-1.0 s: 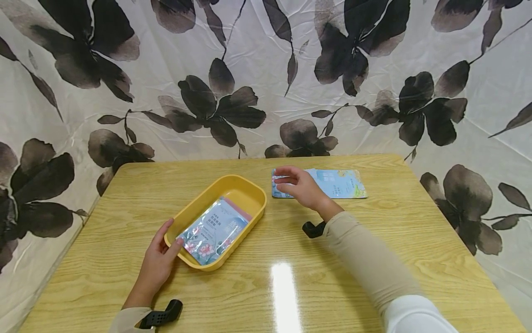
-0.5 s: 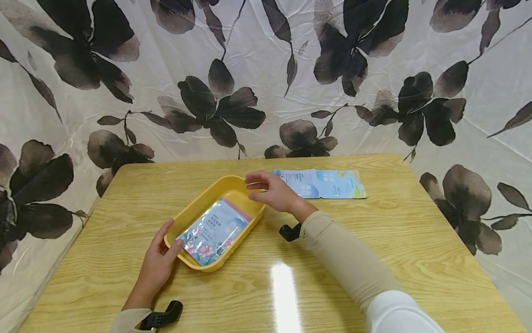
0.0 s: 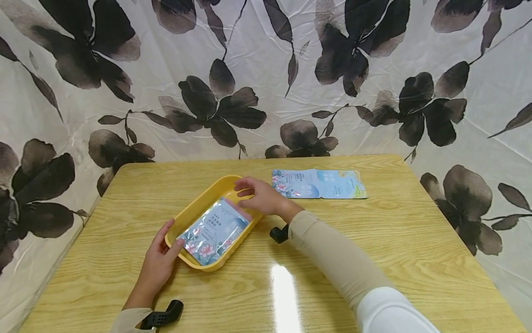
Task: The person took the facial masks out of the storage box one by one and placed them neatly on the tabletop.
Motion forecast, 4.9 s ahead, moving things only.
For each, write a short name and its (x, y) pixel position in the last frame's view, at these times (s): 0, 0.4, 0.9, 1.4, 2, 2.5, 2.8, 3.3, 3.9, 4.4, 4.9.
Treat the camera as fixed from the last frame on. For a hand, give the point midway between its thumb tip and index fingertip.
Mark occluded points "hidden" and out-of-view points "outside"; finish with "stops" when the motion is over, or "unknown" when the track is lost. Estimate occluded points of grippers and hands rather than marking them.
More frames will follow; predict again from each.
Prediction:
blue floral facial mask packet: (214, 231) (214, 231) (214, 231) (213, 231) (213, 231) (211, 232) (210, 232) (209, 231) (235, 207) (261, 199) (283, 199)
right hand: (229, 193) (222, 196) (220, 201) (221, 207) (217, 206) (213, 216) (208, 222) (211, 222) (236, 198) (262, 191) (284, 191)

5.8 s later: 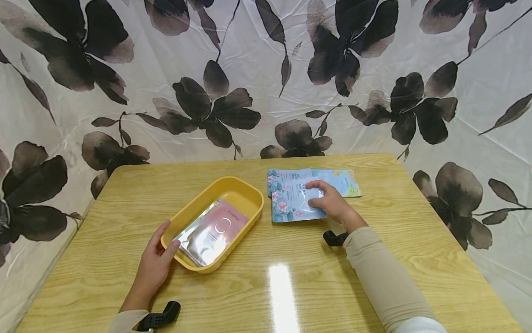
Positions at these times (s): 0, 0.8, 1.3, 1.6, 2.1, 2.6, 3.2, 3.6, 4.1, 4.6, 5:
blue floral facial mask packet: (298, 199) (294, 210) stops
right hand: (299, 194) (293, 204) (293, 204) (294, 203) (298, 199) (299, 197) (299, 196) (297, 191) (287, 191) (263, 191) (242, 195)

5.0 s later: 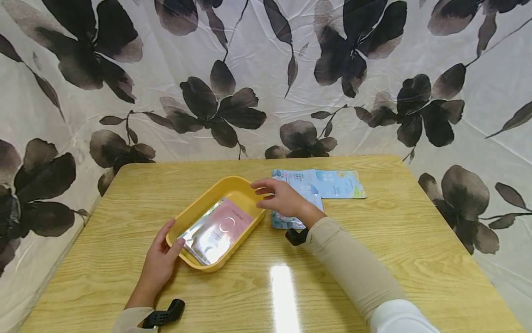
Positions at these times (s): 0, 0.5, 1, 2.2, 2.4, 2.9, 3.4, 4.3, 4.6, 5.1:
right hand: (247, 194) (230, 202) (222, 205) (223, 208) (221, 210) (211, 214) (207, 219) (210, 222) (213, 216) (218, 211)

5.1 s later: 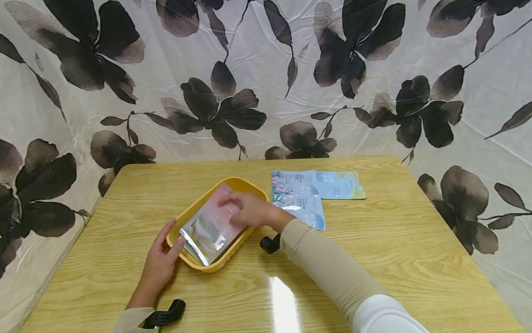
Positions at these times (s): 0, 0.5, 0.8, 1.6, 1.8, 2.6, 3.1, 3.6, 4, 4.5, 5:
pink and silver facial mask packet: (215, 224) (228, 216) (235, 212) (257, 198) (266, 196) (307, 194) (334, 198) (350, 204) (357, 207) (353, 209) (351, 211)
right hand: (219, 212) (233, 203) (241, 201) (263, 191) (271, 190) (312, 191) (338, 196) (352, 201) (358, 204) (354, 205) (351, 207)

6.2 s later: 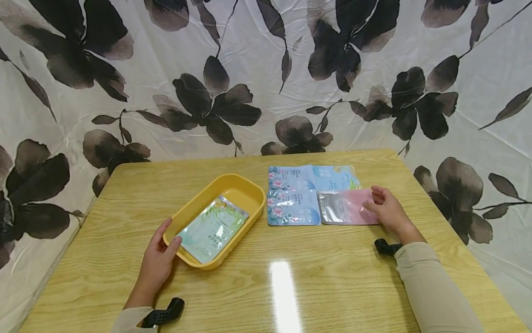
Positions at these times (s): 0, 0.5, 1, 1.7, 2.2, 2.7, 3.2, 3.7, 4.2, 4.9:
right hand: (358, 194) (359, 191) (337, 183) (275, 188) (243, 192) (223, 201) (217, 209) (219, 212) (217, 210) (211, 214)

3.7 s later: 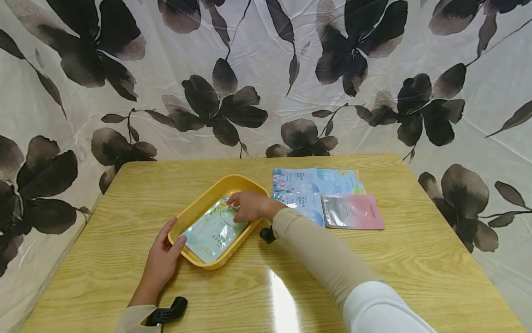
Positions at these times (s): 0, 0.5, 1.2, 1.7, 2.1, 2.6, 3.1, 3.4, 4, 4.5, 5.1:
light green facial mask packet: (216, 229) (216, 230) (215, 232) (213, 230) (210, 229) (210, 227) (214, 220) (220, 214) (267, 203) (295, 212) (303, 233)
right hand: (223, 212) (221, 210) (216, 214) (210, 219) (207, 223) (205, 223) (214, 212) (223, 205) (270, 197) (297, 207) (302, 228)

